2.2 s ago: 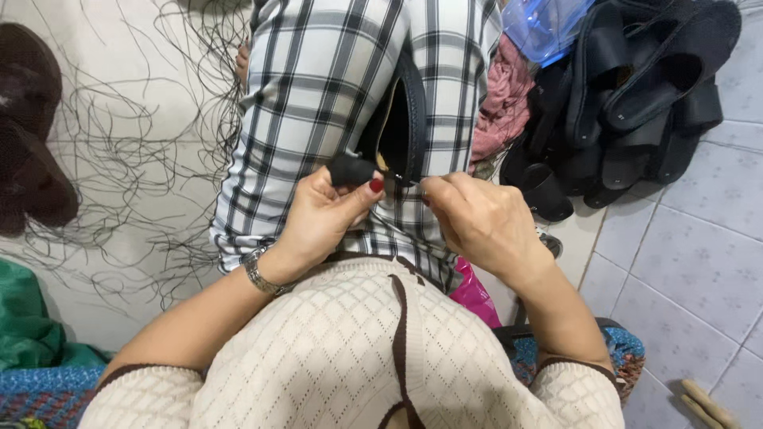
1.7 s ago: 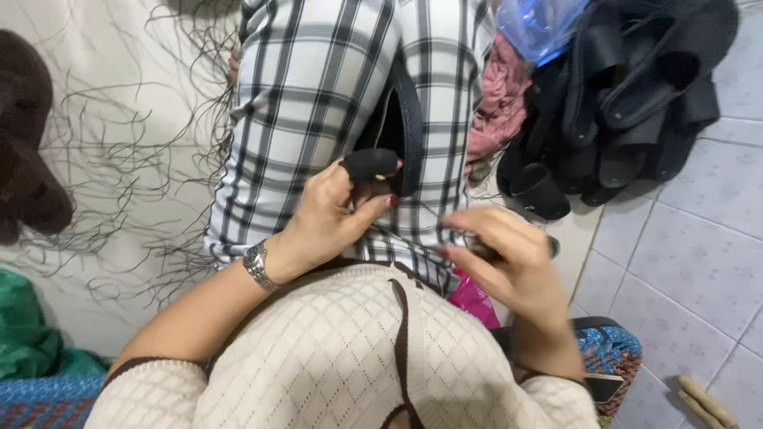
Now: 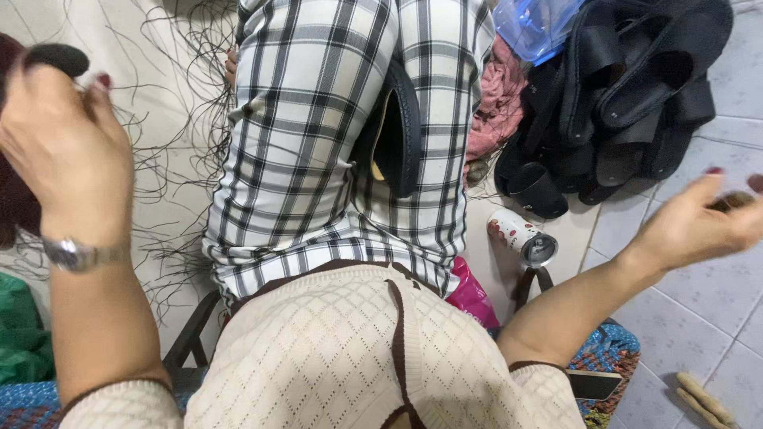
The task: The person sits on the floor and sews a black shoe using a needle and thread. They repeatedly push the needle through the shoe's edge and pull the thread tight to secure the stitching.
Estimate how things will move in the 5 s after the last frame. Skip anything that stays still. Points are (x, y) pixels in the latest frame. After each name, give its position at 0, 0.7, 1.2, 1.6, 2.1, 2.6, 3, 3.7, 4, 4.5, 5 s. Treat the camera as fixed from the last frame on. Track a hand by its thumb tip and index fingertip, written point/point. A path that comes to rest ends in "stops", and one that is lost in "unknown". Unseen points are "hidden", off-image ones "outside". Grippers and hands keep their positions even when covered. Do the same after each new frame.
black slide sandal: (395, 129) (395, 129) (395, 129) (395, 129) (395, 129) (406, 113) (402, 113) (397, 123) stops
wooden-handled sewing awl: (733, 201) (429, 208) (447, 201) (387, 238) (465, 200) (465, 201) (445, 187) (436, 208) (433, 201) (433, 205) (436, 207)
black sewing thread: (238, 138) (340, 170) (399, 189) (382, 180) (362, 168) hidden hidden hidden hidden hidden hidden
left hand: (115, 68)/(93, 82) (392, 192)/(375, 194) (381, 164)/(358, 177) (376, 177)/(392, 189) (314, 140)/(261, 91) (430, 188)/(394, 153) (428, 177)/(388, 152) (384, 208)/(389, 207) (388, 223)/(394, 214) (359, 207)/(354, 207) (382, 238)/(395, 222)
right hand: (720, 172)/(750, 165) (406, 176)/(425, 130) (412, 185)/(415, 195) (391, 255)/(386, 248) (468, 201)/(426, 179) (469, 221)/(431, 175) (443, 212)/(422, 168) (433, 213)/(431, 204) (436, 210)/(425, 201) (435, 212)/(430, 197) (434, 214)/(431, 204)

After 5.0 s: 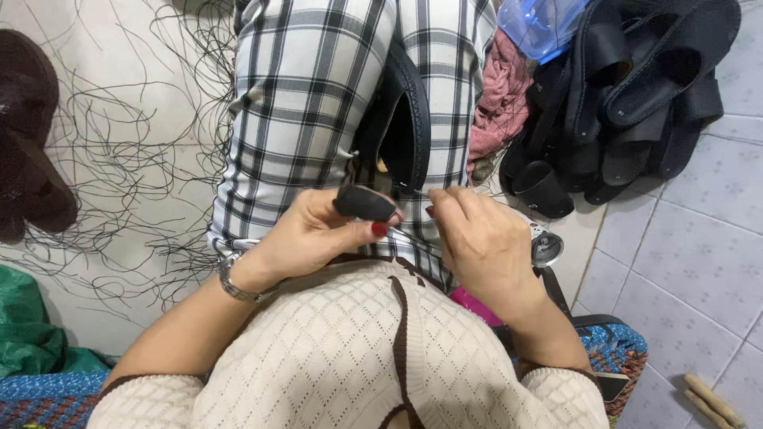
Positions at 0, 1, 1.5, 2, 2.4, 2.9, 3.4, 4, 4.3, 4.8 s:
black slide sandal: (399, 119) (399, 119) (399, 119) (399, 119) (399, 119) (399, 119) (399, 119) (409, 109) (411, 107) (401, 123)
wooden-handled sewing awl: (439, 200) (474, 237) (479, 216) (595, 241) (458, 219) (453, 196) (477, 204) (467, 206) (451, 192) (443, 214)
black sewing thread: hidden (424, 216) (433, 206) (321, 138) hidden hidden hidden hidden hidden hidden
left hand: (386, 229)/(398, 213) (405, 195)/(401, 174) (398, 196)/(399, 187) (272, 136)/(267, 140) (386, 248)/(380, 254) (396, 169)/(365, 181) (173, 94)/(151, 92) (432, 183)/(408, 144) (425, 183)/(411, 134) (378, 245)/(372, 243)
right hand: (437, 207)/(434, 198) (425, 234)/(433, 229) (435, 226)/(462, 237) (594, 202)/(605, 210) (429, 210)/(429, 190) (416, 180)/(418, 189) (459, 220)/(434, 196) (472, 231)/(434, 176) (452, 216)/(425, 171) (435, 222)/(432, 213)

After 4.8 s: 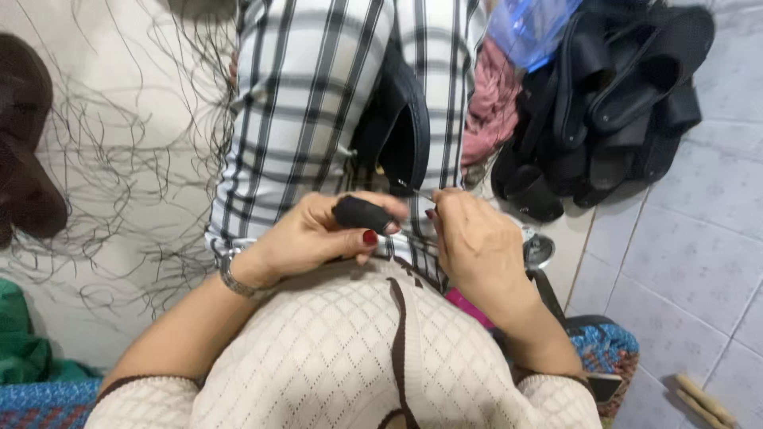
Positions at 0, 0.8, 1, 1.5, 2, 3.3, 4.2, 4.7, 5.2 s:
black slide sandal: (398, 119) (398, 119) (398, 119) (398, 119) (398, 119) (398, 119) (396, 87) (399, 83) (404, 90)
wooden-handled sewing awl: (441, 204) (480, 226) (470, 224) (474, 210) (706, 210) (455, 205) (492, 142) (455, 172) (473, 193)
black sewing thread: hidden (431, 202) (426, 201) (432, 200) (289, 120) hidden hidden hidden hidden
left hand: (379, 232)/(372, 231) (409, 189)/(408, 159) (409, 190)/(405, 147) (398, 193)/(398, 183) (137, 74)/(118, 96) (381, 185)/(358, 199) (228, 134)/(233, 103) (401, 183)/(397, 157) (137, 45)/(111, 23)
right hand: (433, 212)/(431, 202) (437, 231)/(442, 227) (430, 218)/(433, 215) (444, 220)/(441, 221) (706, 181)/(701, 176) (419, 195)/(418, 202) (452, 145)/(459, 113) (424, 164)/(430, 132) (467, 204)/(449, 171)

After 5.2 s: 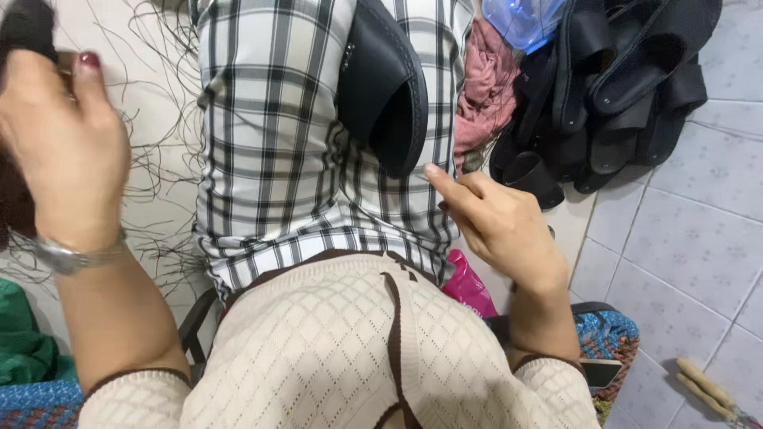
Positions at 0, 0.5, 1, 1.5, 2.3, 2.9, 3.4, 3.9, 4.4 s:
wooden-handled sewing awl: (459, 191) (460, 184) (436, 176) (428, 207) (452, 212) (430, 188) (425, 186) stops
left hand: (105, 51)/(77, 29) (407, 168)/(392, 128) (413, 144)/(394, 114) (406, 296)/(390, 181) (396, 334)/(356, 314) (370, 225)/(348, 224) (356, 226)/(364, 215) (363, 210)/(340, 208) (373, 193)/(375, 181)
right hand: (454, 203)/(433, 170) (458, 199)/(420, 162) (434, 198)/(409, 156) (405, 234)/(413, 213) (403, 298)/(385, 291) (424, 193)/(422, 181) (422, 191)/(414, 180) stops

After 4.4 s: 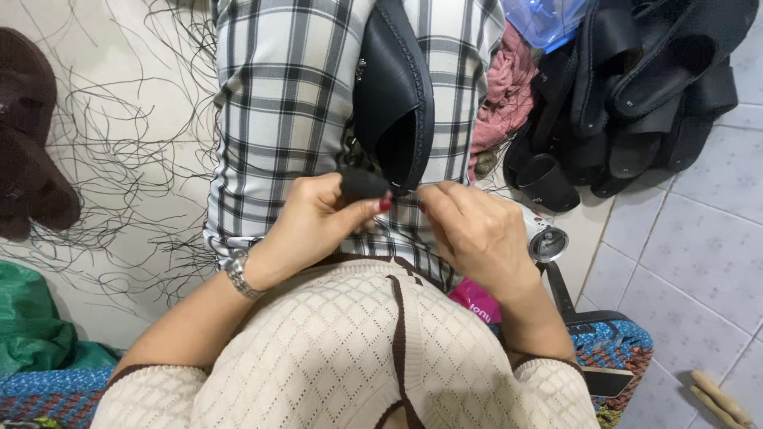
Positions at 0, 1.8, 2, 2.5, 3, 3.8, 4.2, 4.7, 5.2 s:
wooden-handled sewing awl: (434, 198) (720, 229) (470, 218) (448, 211) (452, 210) (460, 209) (433, 189) (435, 205) (501, 238)
black sewing thread: hidden (279, 136) (283, 142) (402, 197) hidden hidden hidden hidden hidden
left hand: (382, 203)/(384, 190) (197, 88)/(169, 89) (362, 192)/(352, 184) (393, 178)/(351, 191) (380, 207)/(348, 206) (427, 187)/(403, 138) (422, 180)/(389, 138) (383, 218)/(397, 208) (399, 211)/(397, 199)
right hand: (429, 205)/(420, 194) (711, 193)/(718, 184) (449, 189)/(469, 157) (410, 197)/(411, 201) (408, 304)/(378, 307) (460, 228)/(425, 179) (426, 202)/(409, 173) (434, 211)/(431, 201) (516, 270)/(483, 232)

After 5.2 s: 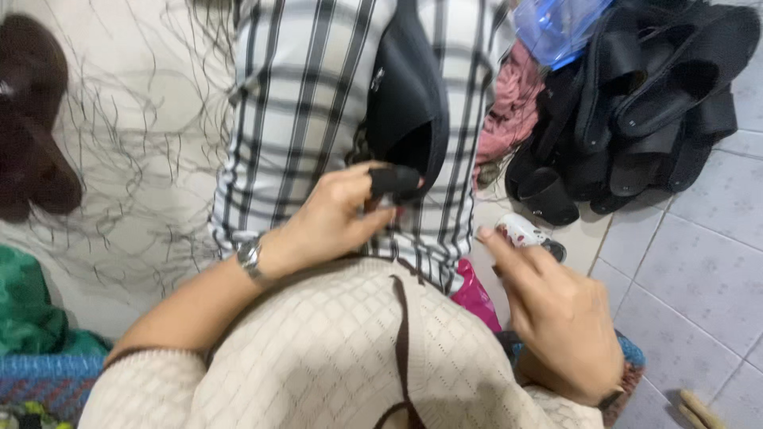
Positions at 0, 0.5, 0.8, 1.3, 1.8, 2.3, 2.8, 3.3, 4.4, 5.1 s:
wooden-handled sewing awl: (503, 244) (480, 238) (489, 214) (427, 234) (628, 258) (458, 216) (455, 218) (462, 208) (443, 210) (443, 206)
black sewing thread: hidden (431, 214) (441, 199) hidden hidden hidden hidden (285, 104) hidden hidden
left hand: (404, 212)/(403, 201) (412, 197)/(413, 173) (411, 194)/(413, 186) (383, 191)/(381, 192) (251, 103)/(228, 118) (398, 221)/(381, 233) (397, 178)/(363, 187) (154, 78)/(121, 70) (386, 220)/(360, 210) (347, 204)/(324, 206)
right hand: (516, 277)/(485, 238) (433, 231)/(438, 227) (451, 206)/(468, 229) (410, 204)/(408, 197) (622, 228)/(633, 227) (421, 204)/(421, 206) (414, 207)/(414, 217) (458, 216)/(437, 189) (432, 220)/(430, 200) (436, 211)/(432, 197)

